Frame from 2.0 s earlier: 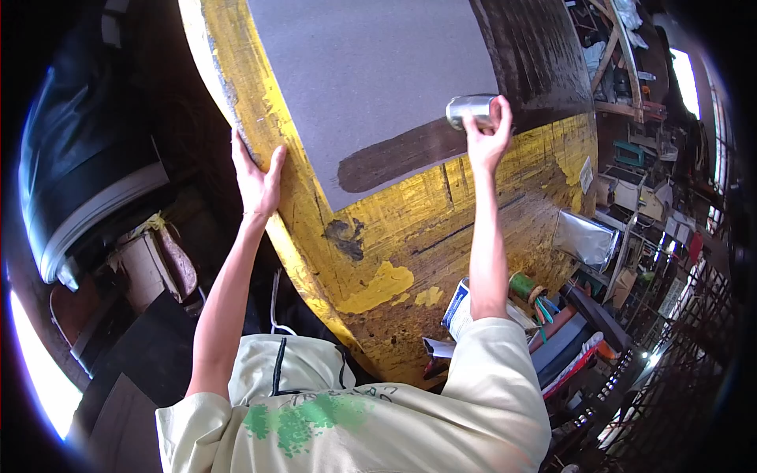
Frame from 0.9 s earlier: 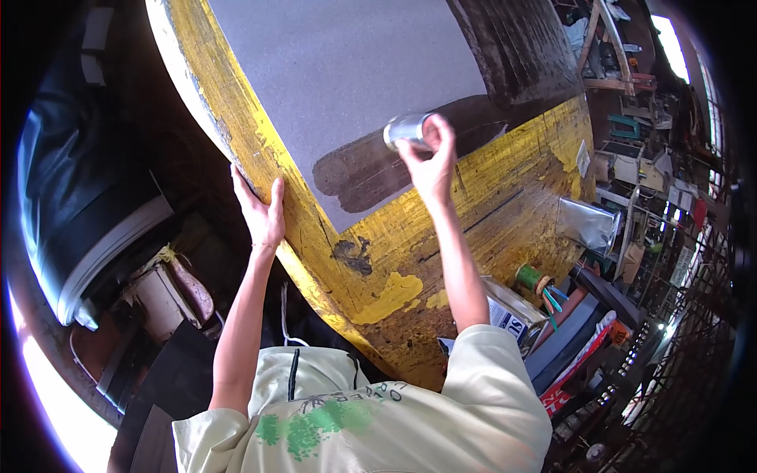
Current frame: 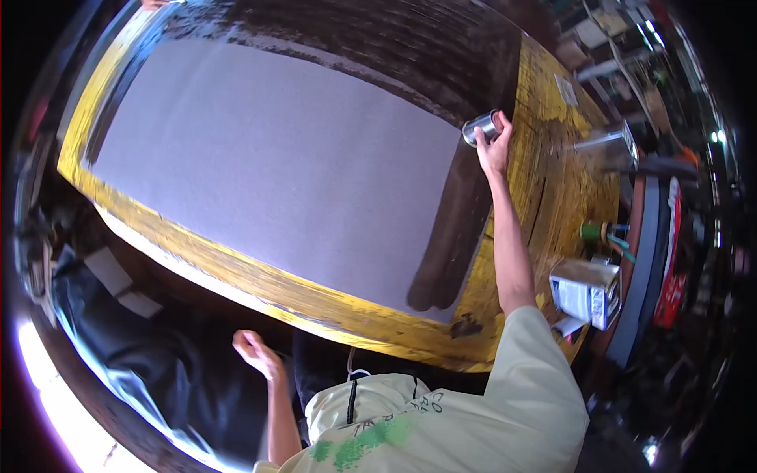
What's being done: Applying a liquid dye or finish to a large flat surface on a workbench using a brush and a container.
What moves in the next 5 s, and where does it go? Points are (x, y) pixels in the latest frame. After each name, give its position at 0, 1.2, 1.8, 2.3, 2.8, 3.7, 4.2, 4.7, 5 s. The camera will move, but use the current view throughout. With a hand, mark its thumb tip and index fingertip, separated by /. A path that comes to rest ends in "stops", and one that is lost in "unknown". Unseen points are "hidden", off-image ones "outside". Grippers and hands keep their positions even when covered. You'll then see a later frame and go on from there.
small shiny metal can: (481, 129) (291, 49) (191, 33) (156, 38) (164, 45) (252, 51) (339, 81) (436, 127) (469, 155)
left hand: (248, 329)/(245, 329) (93, 226)/(108, 229) (88, 206)/(99, 209) (90, 205)/(102, 206) (88, 203)/(98, 205) (81, 197)/(96, 192) (106, 207)/(118, 208) (104, 204)/(116, 213) (105, 204)/(115, 215)
right hand: (477, 127)/(502, 112) (286, 45)/(311, 36) (187, 35)/(202, 20) (151, 46)/(160, 29) (159, 55)/(166, 35) (242, 62)/(255, 41) (325, 88)/(349, 68) (425, 127)/(456, 118) (459, 153)/(491, 149)

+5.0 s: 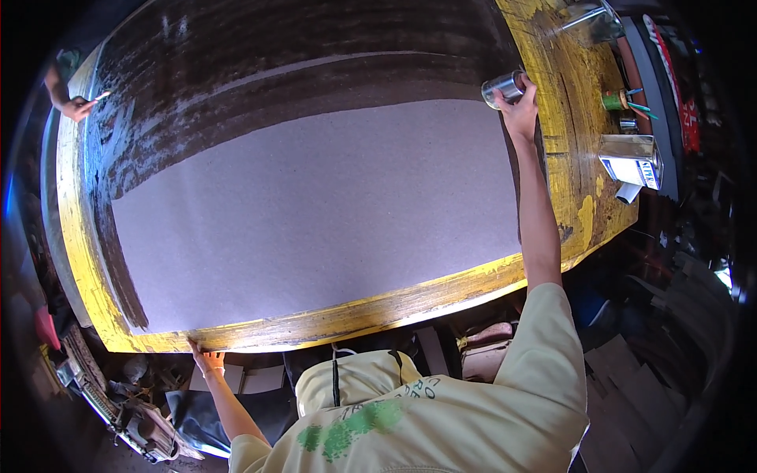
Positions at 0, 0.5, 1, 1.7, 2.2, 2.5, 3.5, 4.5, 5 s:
small shiny metal can: (504, 90) (461, 100) (273, 117) (137, 182) (109, 208) (117, 226) (280, 143) (505, 119) (483, 134)
left hand: (186, 340)/(198, 336) (193, 339)/(201, 336) (208, 337)/(210, 327) (221, 332)/(214, 325) (222, 332)/(218, 325) (222, 332)/(216, 325) (199, 342)/(207, 327) (184, 342)/(197, 335) (191, 340)/(201, 330)
right hand: (493, 91)/(521, 76) (450, 97)/(485, 87) (263, 121)/(285, 95) (135, 187)/(133, 165) (110, 215)/(104, 195) (124, 233)/(106, 217) (274, 157)/(276, 126) (495, 121)/(523, 106) (472, 134)/(506, 122)

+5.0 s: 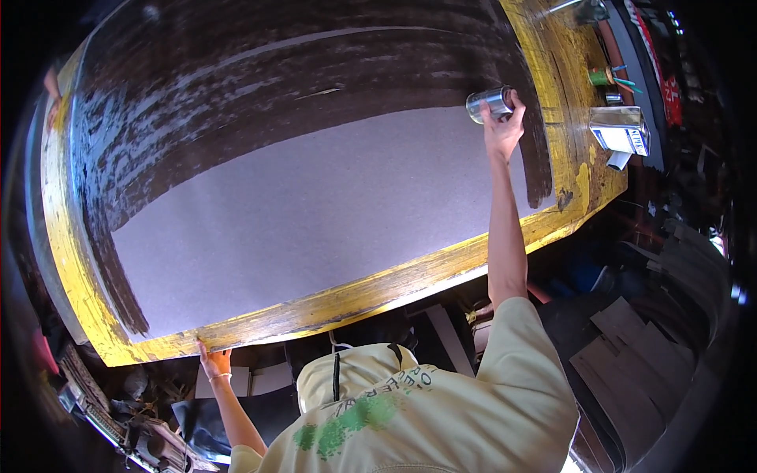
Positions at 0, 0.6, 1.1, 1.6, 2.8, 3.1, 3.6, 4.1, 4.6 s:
small shiny metal can: (490, 104) (339, 126) (201, 172) (126, 224) (107, 139) (135, 111) (188, 78) (297, 34) (400, 22)
left hand: (196, 343)/(204, 331) (214, 334)/(217, 327) (223, 331)/(220, 325) (226, 329)/(219, 323) (231, 333)/(228, 329) (227, 335)/(224, 330) (220, 340)/(219, 333) (209, 350)/(212, 334) (198, 349)/(203, 346)
right hand: (480, 104)/(510, 93) (327, 127)/(359, 105) (194, 178)/(206, 149) (127, 229)/(119, 208) (107, 147)/(98, 124) (133, 119)/(129, 91) (183, 90)/(184, 58) (287, 47)/(298, 14) (388, 29)/(407, 5)

